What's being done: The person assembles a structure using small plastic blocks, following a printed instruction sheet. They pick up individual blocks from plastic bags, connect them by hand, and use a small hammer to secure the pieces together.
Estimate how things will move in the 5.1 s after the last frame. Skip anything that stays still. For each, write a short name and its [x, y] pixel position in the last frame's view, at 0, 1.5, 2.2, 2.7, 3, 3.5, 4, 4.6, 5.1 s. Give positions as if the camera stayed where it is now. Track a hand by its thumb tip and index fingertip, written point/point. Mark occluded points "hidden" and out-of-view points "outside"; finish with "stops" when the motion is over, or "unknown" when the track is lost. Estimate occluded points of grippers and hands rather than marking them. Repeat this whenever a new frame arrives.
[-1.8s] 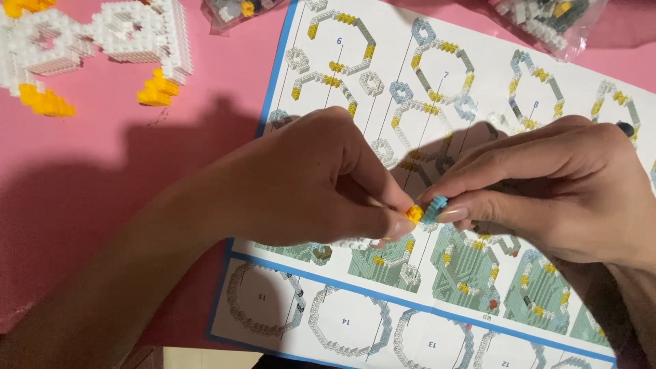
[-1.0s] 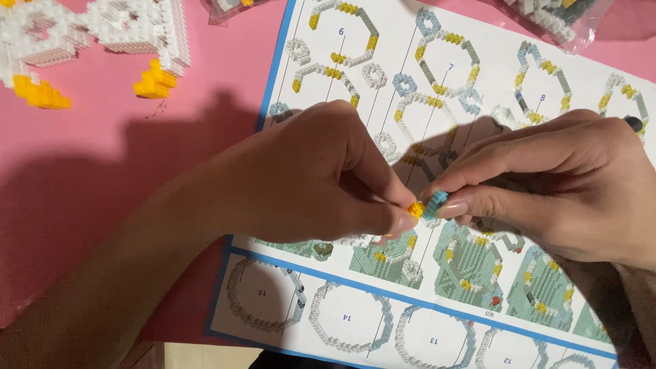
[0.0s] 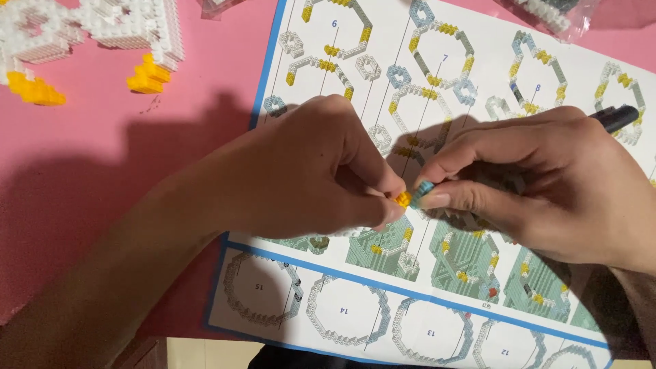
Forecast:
white and yellow curved block strip: [364, 228] [365, 217] [375, 197] [394, 181] [406, 184] [413, 186] [414, 180] [412, 179] [420, 173]
light blue block: [421, 193] [423, 168] [435, 151] [456, 179] [446, 148] [443, 146] [439, 144] [433, 145] [442, 136]
small black hammer: [617, 119] [617, 119] [617, 119] [617, 119] [617, 119] outside [535, 221] [572, 222] [558, 208]
left hand: [385, 216]/[386, 212] [401, 198]/[402, 194] [399, 181]/[402, 167] [421, 200]/[418, 174] [435, 181]/[431, 124] [460, 229]/[415, 80] [437, 206]/[409, 80] [434, 207]/[407, 82] [442, 206]/[413, 80]
right hand: [434, 205]/[426, 185] [435, 185]/[418, 179] [474, 136]/[421, 130] [580, 166]/[551, 142] [612, 260]/[651, 219] outside [565, 268]/[574, 269] [548, 265]/[564, 265] [551, 266]/[566, 265]

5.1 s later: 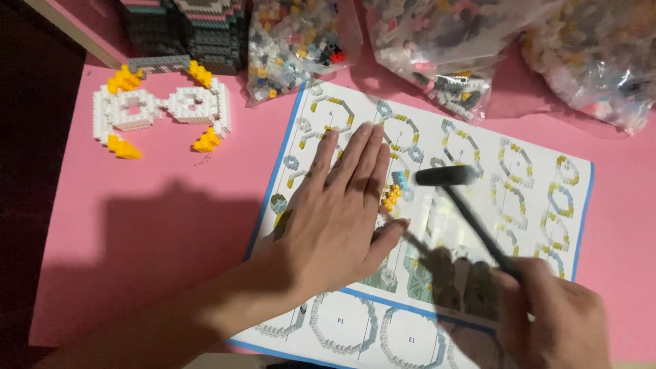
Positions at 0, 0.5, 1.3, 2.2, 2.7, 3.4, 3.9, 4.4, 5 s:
white and yellow curved block strip: [387, 203] [385, 207] [382, 204] [355, 182] [366, 211] [398, 207] [407, 253] [405, 195] [353, 150]
light blue block: [399, 178] [398, 183] [397, 181] [404, 191] [383, 214] [426, 204] [416, 189] [470, 156] [425, 166]
small black hammer: [474, 221] [452, 226] [546, 212] [555, 202] stops
left hand: [403, 224]/[379, 146] [402, 225]/[379, 145] [410, 228]/[379, 159] [396, 195]/[402, 183] [374, 152]/[373, 144] [398, 213]/[392, 205] [403, 235]/[403, 230] [317, 69]/[388, 122] [398, 196]/[399, 187]
right hand: [490, 277]/[500, 275] [489, 278]/[496, 277] [553, 260]/[556, 262] [484, 243]/[510, 207] [395, 231]/[384, 200] [445, 207]/[430, 198] [444, 193]/[422, 179] [482, 152]/[469, 144] [443, 165]/[438, 154]

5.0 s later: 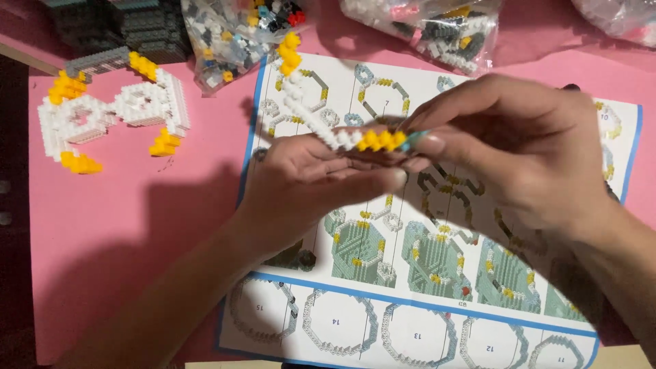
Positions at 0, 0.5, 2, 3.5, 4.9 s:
white and yellow curved block strip: [323, 131] [313, 130] [269, 110] [314, 93] [317, 95]
light blue block: [414, 139] hidden [361, 145] [376, 164] [378, 168]
clear bag of pink, white and grey blocks: [430, 26] [430, 26] outside [436, 36] [436, 36]
left hand: [382, 180]/[388, 166] [380, 174]/[389, 190] [344, 143]/[378, 140] [362, 152]/[378, 181] [361, 158]/[376, 189]
right hand: [435, 136]/[428, 122] [413, 176]/[408, 157] outside [417, 166]/[409, 168] [416, 170]/[408, 170]

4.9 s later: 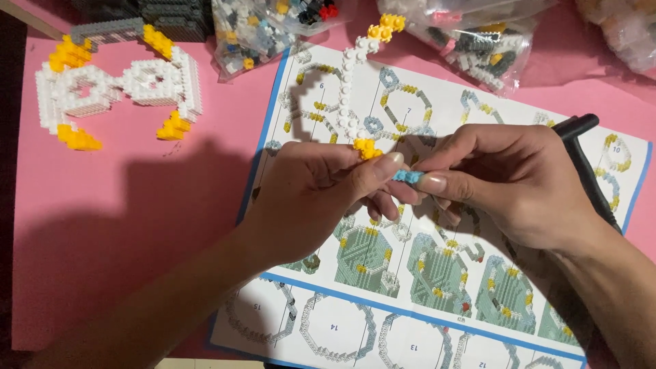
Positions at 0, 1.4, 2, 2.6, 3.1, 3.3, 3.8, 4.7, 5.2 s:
white and yellow curved block strip: [346, 94] [348, 96] [348, 96] [352, 100] [373, 103] [389, 121] stops
light blue block: [401, 176] [399, 180] [399, 179] [402, 178] [416, 164] [418, 166] [431, 164] [426, 164] [423, 164]
light blue block: [414, 178] [411, 181] [408, 179] [407, 176] [434, 163] [436, 164] [454, 161] [451, 164] [447, 163]
small black hammer: [590, 179] [590, 179] [590, 179] [590, 179] [590, 179] [590, 179] [568, 169] [503, 141] [497, 144]
left hand: [386, 165]/[394, 197] [387, 170]/[393, 199] [387, 170]/[398, 192] [390, 175]/[403, 190] [375, 153]/[355, 118] [410, 208]/[406, 118] [417, 233]/[429, 135] [412, 224]/[422, 142] [412, 225]/[423, 140]
right hand: [434, 182]/[426, 181] [430, 182]/[421, 184] [428, 178]/[421, 184] [427, 179]/[419, 182] [457, 168]/[450, 164] [474, 171]/[462, 148] [560, 216]/[588, 203] [538, 142]/[524, 147] [530, 147]/[517, 143]

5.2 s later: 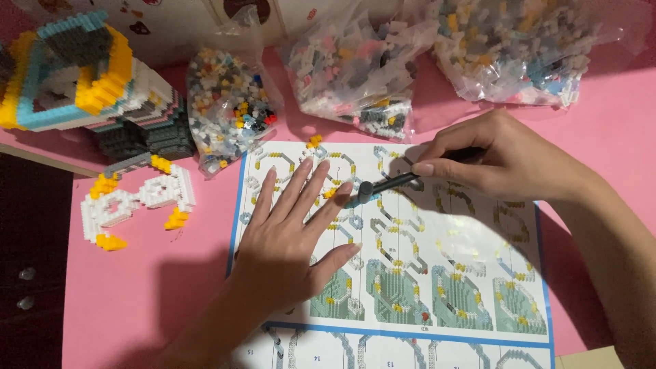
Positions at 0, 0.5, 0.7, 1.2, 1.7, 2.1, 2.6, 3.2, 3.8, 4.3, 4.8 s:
white and yellow curved block strip: [318, 176] [317, 176] [317, 176] [317, 176] [317, 177] [292, 201] [292, 191] [270, 190] [244, 161] [244, 165] [243, 159]
light blue block: [351, 203] [350, 202] [351, 203] [351, 202] [352, 205] [345, 221] hidden hidden [313, 193] [316, 196] [308, 195]
light blue block: [367, 199] [370, 197] [369, 198] [370, 198] [368, 200] [357, 216] [348, 232] [335, 210] [324, 191] [326, 193] [319, 193]
small black hammer: [408, 177] [407, 178] [407, 180] [409, 177] [420, 146] [402, 163] [409, 165] stops
clear bag of pink, white and grey blocks: [354, 72] [354, 72] [354, 72] [354, 72] [354, 72] [354, 72] [354, 72] [354, 72] [347, 76] [352, 75] [335, 75]
left hand: [355, 250]/[345, 186] [355, 249]/[345, 184] [355, 250]/[347, 184] [355, 249]/[346, 185] [355, 248]/[344, 191] [340, 236]/[334, 220] [341, 242]/[335, 213] [325, 227]/[335, 219] [295, 193]/[320, 200] [299, 193]/[322, 200] [288, 192]/[314, 188]
right hand: [426, 175]/[422, 174] [424, 178]/[425, 172] [421, 177]/[424, 177] [425, 175]/[428, 176] [438, 153]/[437, 155] [414, 171]/[415, 148] [360, 234]/[363, 224] [347, 225]/[354, 223] [371, 40]/[387, 34] [362, 34]/[379, 8] [399, 85]/[402, 65]

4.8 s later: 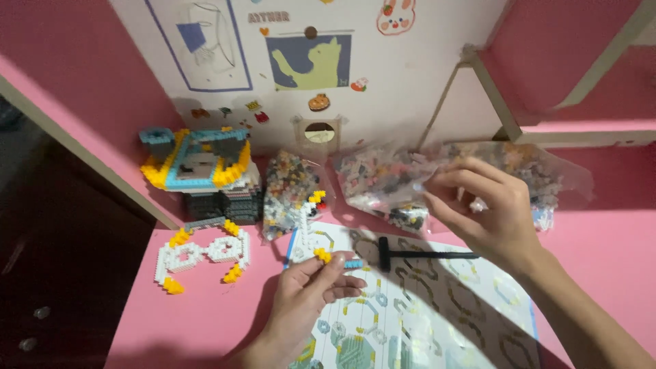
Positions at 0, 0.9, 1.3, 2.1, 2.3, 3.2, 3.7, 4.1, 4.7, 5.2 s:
right hand: [427, 197]/[430, 185] [382, 174]/[391, 168] [375, 176]/[361, 150] [416, 155]/[417, 155] [403, 169]/[417, 164] [435, 180]/[443, 180] [445, 184]/[437, 170] [436, 170]/[420, 167] [425, 161]/[434, 168] [427, 155]/[417, 155]

